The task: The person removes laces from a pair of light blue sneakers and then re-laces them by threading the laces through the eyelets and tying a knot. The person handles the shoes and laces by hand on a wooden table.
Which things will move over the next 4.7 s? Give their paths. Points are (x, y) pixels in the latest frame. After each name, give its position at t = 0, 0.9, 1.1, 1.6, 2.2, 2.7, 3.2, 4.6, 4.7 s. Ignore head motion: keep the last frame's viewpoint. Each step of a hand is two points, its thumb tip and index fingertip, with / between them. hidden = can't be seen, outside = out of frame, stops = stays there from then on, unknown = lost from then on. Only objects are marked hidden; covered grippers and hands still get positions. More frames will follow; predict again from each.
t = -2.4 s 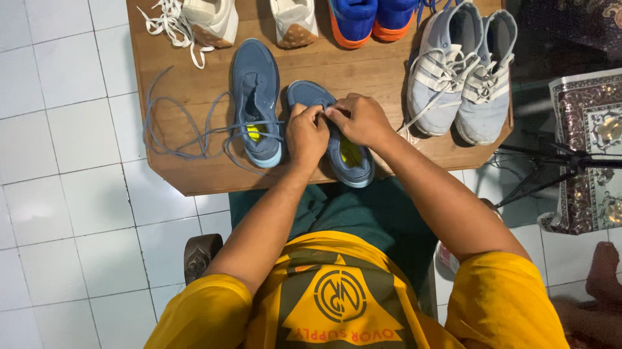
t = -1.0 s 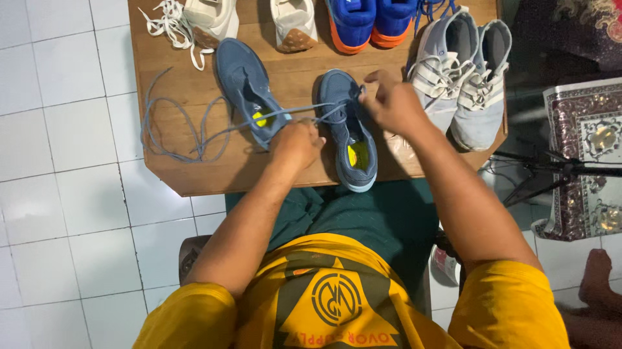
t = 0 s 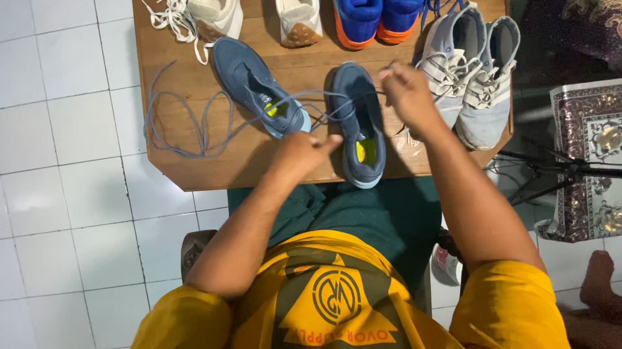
blue-gray sneaker with yellow insole: (358, 124) (356, 121) (353, 126) (347, 130) (344, 133) (339, 138) (332, 245) stops
blue-gray shoelace: (328, 97) (330, 93) (343, 95) (358, 99) (346, 90) (331, 103) (337, 139) (331, 211) (328, 216)
left hand: (338, 140)/(317, 150) (363, 133)/(329, 111) (343, 130)/(319, 108) (331, 136)/(317, 101) (296, 81)/(300, 81) (100, 2)/(106, 38) outside/(19, 54) (300, 18)/(314, 18) (294, 27)/(308, 28)
right hand: (381, 73)/(388, 87) (366, 95)/(368, 100) (408, 73)/(401, 72) (608, 27)/(611, 19) (334, 124)/(346, 89) (334, 125)/(347, 91) (423, 69)/(425, 56) outside outside

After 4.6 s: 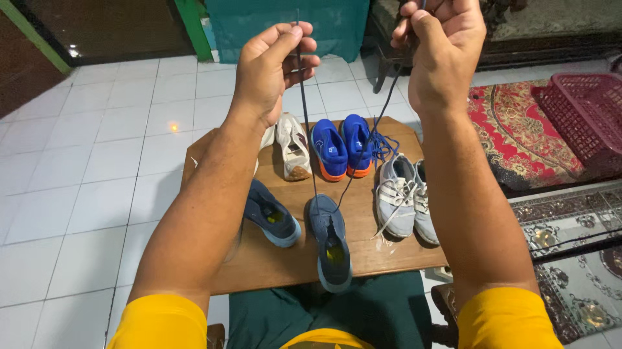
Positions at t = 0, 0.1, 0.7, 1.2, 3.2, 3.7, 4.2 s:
blue-gray sneaker with yellow insole: (330, 242) (330, 242) (330, 242) (332, 162) (330, 195) stops
blue-gray shoelace: (328, 213) (326, 218) (329, 174) (326, 134) hidden hidden (329, 126)
left hand: (294, 32)/(307, 32) (289, 40)/(302, 41) (272, 6)/(279, 14) (316, 135)/(314, 122) unknown
right hand: (417, 10)/outside (418, 12)/outside outside/(431, 15) (336, 131)/(343, 124) unknown

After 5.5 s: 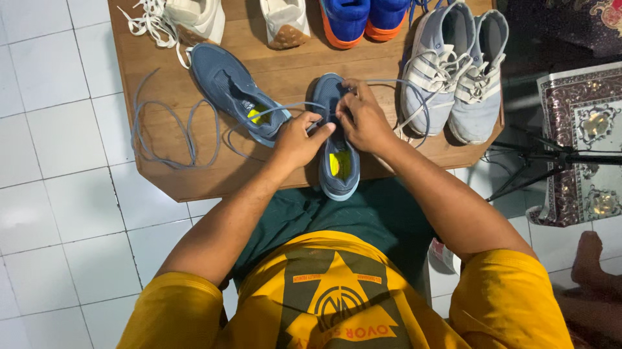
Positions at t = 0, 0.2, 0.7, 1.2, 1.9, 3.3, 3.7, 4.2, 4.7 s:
blue-gray sneaker with yellow insole: (337, 138) (338, 136) (338, 139) (339, 130) (349, 112) (343, 98) (345, 101) (347, 107) (332, 126)
blue-gray shoelace: (328, 109) (335, 107) (339, 103) (347, 99) (353, 100) (340, 90) (342, 90) (344, 90) (334, 97)
left hand: (334, 130)/(319, 116) (345, 152)/(319, 115) (329, 141)/(321, 123) (320, 125)/(320, 116) (327, 132)/(322, 120) (316, 124)/(310, 115) (322, 123)/(318, 111) (327, 126)/(325, 111) (326, 109)/(321, 117)
right hand: (341, 114)/(342, 110) (349, 109)/(349, 103) (353, 110)/(350, 108) (362, 97)/(365, 94) (381, 84)/(382, 81) (347, 122)/(350, 116) (341, 125)/(343, 119) (336, 121)/(341, 115) (333, 123)/(336, 115)

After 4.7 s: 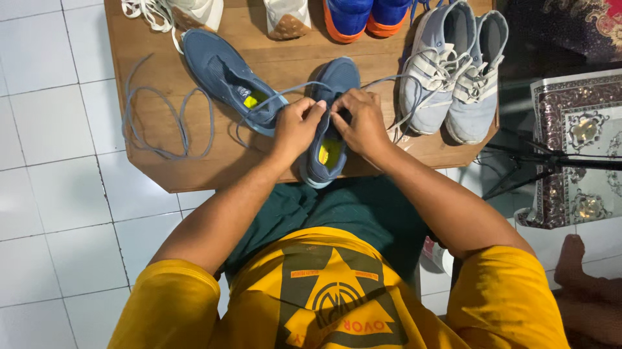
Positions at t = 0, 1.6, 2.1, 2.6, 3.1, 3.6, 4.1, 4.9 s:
blue-gray shoelace: (333, 92) (303, 104) (304, 104) (306, 104) (266, 93) (277, 92) (283, 92) (330, 99)
left hand: (325, 105)/(320, 113) outside unknown
right hand: (332, 118)/(335, 111) (338, 122)/(354, 86) (334, 125)/(344, 100) (329, 122)/(340, 103) (339, 113)/(338, 107) (344, 112)/(339, 111) (341, 115)/(338, 114) (378, 75)/(374, 78)

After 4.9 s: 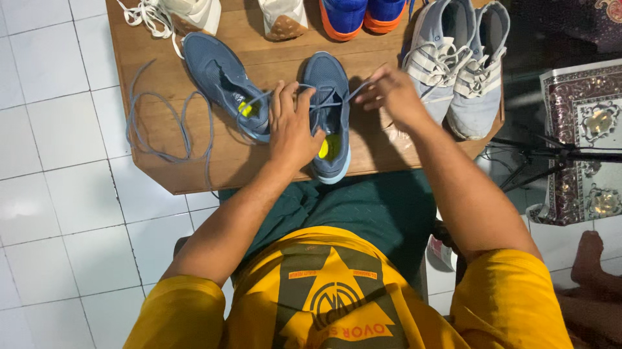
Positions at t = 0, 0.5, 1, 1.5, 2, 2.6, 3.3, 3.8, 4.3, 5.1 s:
blue-gray sneaker with yellow insole: (328, 116) (326, 118) (332, 116) (350, 102) (337, 102) stops
blue-gray shoelace: (330, 101) (336, 103) (341, 106) (349, 111) (341, 118) (356, 114) (352, 114) (340, 115) stops
left hand: (322, 130)/(313, 89) (313, 128)/(308, 85) (315, 118)/(313, 108) (354, 70)/(367, 74) (332, 97)/(337, 69) (260, 51)/(255, 27) (11, 2)/(33, 22) (139, 12)/(139, 6) (337, 89)/(316, 84) (333, 98)/(323, 96)
right hand: (378, 74)/(373, 78) (602, 41)/(593, 45) unknown

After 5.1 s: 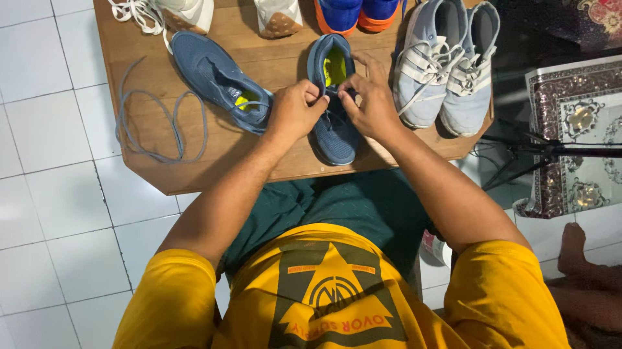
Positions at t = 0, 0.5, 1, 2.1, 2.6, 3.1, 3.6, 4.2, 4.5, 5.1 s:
blue-gray shoelace: (333, 114) (337, 116) (337, 112) (333, 114) (332, 113) (330, 111) (332, 110) (331, 104) (326, 103) (321, 103)
left hand: (328, 99)/(318, 96) (328, 110)/(314, 99) (321, 117)/(314, 110) (329, 102)/(314, 91) (326, 101)/(317, 91) (322, 92)/(317, 89) (325, 92)/(319, 84) (213, 16)/(217, 15) (66, 8)/(76, 12) (3, 36)/(20, 42)
right hand: (344, 94)/(346, 90) (373, 79)/(368, 76) (357, 103)/(358, 100) (341, 94)/(343, 89) (338, 93)/(340, 88) (336, 91)/(337, 86) (332, 89)/(334, 84) (360, 89)/(347, 86) (365, 86)/(349, 87) (351, 92)/(339, 82)

